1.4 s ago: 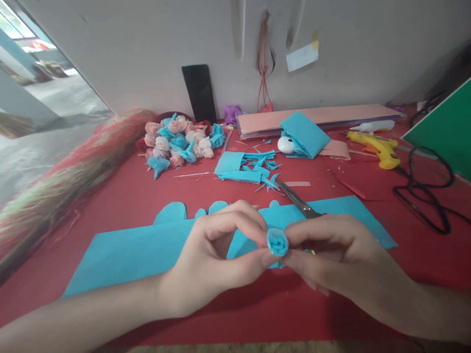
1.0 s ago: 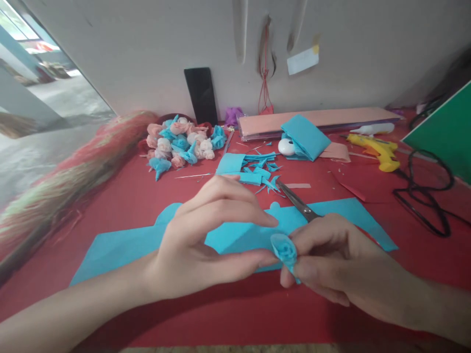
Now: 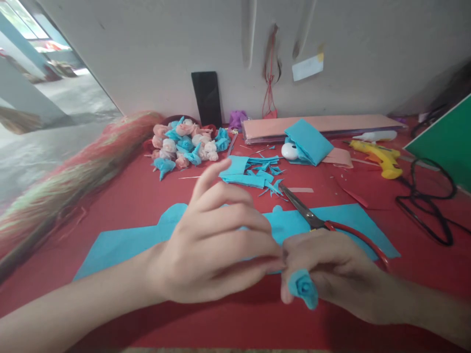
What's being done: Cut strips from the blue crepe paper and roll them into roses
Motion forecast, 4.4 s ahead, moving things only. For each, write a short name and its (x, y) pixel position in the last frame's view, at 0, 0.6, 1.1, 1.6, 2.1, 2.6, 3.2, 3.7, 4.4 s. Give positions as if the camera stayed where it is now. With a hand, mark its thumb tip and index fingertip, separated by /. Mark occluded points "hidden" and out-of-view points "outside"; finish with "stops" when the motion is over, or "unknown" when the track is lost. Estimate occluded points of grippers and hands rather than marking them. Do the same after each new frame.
blue crepe paper rose: (302, 287) (283, 283) (284, 297) (290, 314) (301, 310) (301, 309) (294, 339) (308, 318) (305, 296)
left hand: (288, 257)/(279, 262) (282, 259)/(271, 290) (289, 272)/(278, 293) (300, 289)/(275, 306) (299, 290)/(283, 307) (284, 280)/(284, 294) (282, 269)/(284, 287) (293, 319)/(286, 320) (298, 307)/(293, 308)
right hand: (292, 288)/(289, 322) (272, 263)/(282, 291) (290, 274)/(279, 298) (303, 291)/(274, 292) (331, 296)/(284, 282) (325, 286)/(288, 285) (273, 302)/(270, 280) (279, 311)/(273, 283) (346, 275)/(305, 286)

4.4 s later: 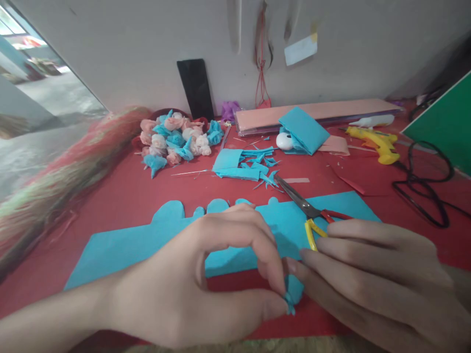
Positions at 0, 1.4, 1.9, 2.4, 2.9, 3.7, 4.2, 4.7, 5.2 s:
blue crepe paper rose: (293, 294) (279, 297) (282, 324) (286, 309) (289, 280) (283, 271) (284, 268) (279, 263) (277, 257)
left hand: (286, 306)/(279, 308) (275, 282)/(280, 289) (277, 311)/(271, 316) (271, 289)/(270, 299) (270, 276)/(268, 282) (271, 272)/(267, 273) (272, 269)/(267, 274) (262, 267)/(261, 275) (259, 259)/(261, 267)
right hand: (335, 272)/(295, 281) (291, 274)/(279, 289) (283, 284)/(285, 322) (282, 288)/(282, 313) (281, 274)/(283, 293) (276, 270)/(281, 286) (275, 268)/(277, 290) (272, 264)/(275, 277) (270, 260)/(278, 273)

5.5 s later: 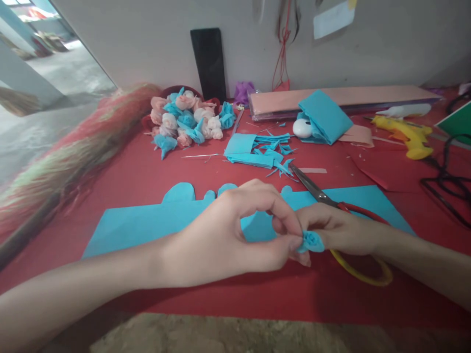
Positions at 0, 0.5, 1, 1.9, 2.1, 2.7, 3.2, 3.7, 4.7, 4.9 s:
blue crepe paper rose: (312, 242) (311, 242) (307, 248) (310, 244) (322, 253) (319, 269) (313, 270) (303, 265) (308, 281) (309, 280)
left hand: (297, 240)/(297, 246) (290, 235)/(297, 249) (278, 243)/(287, 254) (271, 230)/(284, 243) (289, 241)/(313, 252) unknown
right hand: (300, 244)/(304, 262) (301, 245)/(304, 263) (300, 245)/(298, 260) (310, 236)/(296, 247) (336, 237)/(305, 244) (322, 245)/(307, 258) (324, 251)/(307, 262) (332, 253)/(300, 253) (329, 256)/(303, 264) (338, 263)/(301, 264)

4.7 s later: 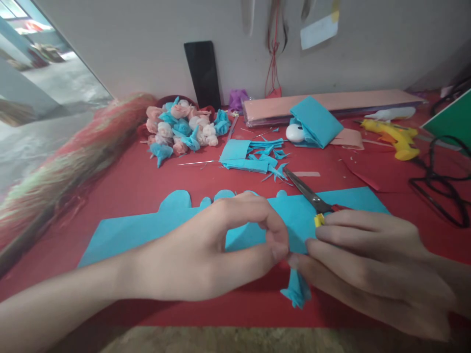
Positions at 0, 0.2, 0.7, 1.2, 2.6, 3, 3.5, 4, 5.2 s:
blue crepe paper rose: (296, 288) (296, 287) (284, 264) (275, 267) (275, 296) (281, 309) (289, 330) (288, 332) (297, 308)
left hand: (280, 243)/(287, 258) (282, 254)/(289, 264) (286, 249)/(287, 255) (286, 246)/(281, 252) (271, 281)/(280, 289) (293, 298)/(303, 306) (290, 320)/(294, 320) (286, 325)/(285, 324) (292, 289)/(295, 303)
right hand: (315, 263)/(293, 271) (324, 269)/(292, 270) (304, 245)/(282, 253) (283, 256)/(278, 267) (289, 311)/(282, 307) (295, 312)/(292, 316) (297, 329)/(304, 340) (296, 332)/(288, 340) (308, 316)/(307, 329)

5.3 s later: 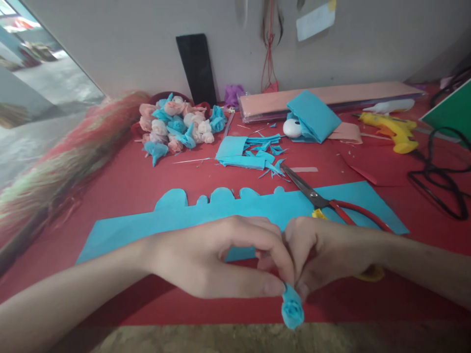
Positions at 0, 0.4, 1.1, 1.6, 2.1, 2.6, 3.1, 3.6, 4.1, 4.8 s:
blue crepe paper rose: (292, 308) (288, 298) (286, 266) (281, 254) (281, 241) (276, 236) (270, 240) (265, 246) (262, 242) (269, 236)
left hand: (288, 291)/(288, 305) (287, 279)/(282, 294) (276, 257)/(277, 266) (281, 248)/(279, 248) (279, 226)/(283, 234) (275, 215)/(284, 217) (276, 219)/(297, 228) (285, 267)/(300, 254) (263, 253)/(300, 281) (268, 249)/(310, 240)
right hand: (298, 314)/(304, 330) (287, 291)/(291, 316) (286, 264)/(274, 275) (280, 253)/(280, 267) (280, 240)/(285, 260) (274, 240)/(270, 254) (270, 246)/(275, 263) (275, 252)/(288, 261) (275, 256)/(280, 261) (273, 244)/(287, 254)

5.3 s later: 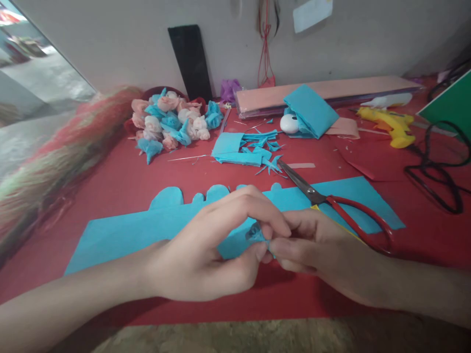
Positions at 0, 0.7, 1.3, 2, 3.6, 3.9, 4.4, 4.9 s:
blue crepe paper rose: (256, 233) (259, 234) (258, 237) (253, 239) (259, 225) (260, 217) (257, 220) (242, 253)
left hand: (260, 244)/(292, 251) (265, 243)/(295, 242) (257, 242)/(279, 238) (249, 242)/(277, 239) (261, 233)/(260, 241) (265, 232)/(259, 235) (272, 245)/(262, 242) unknown
right hand: (261, 246)/(271, 261) (268, 247)/(283, 265) (253, 254)/(253, 255) (255, 249)/(261, 267) unknown

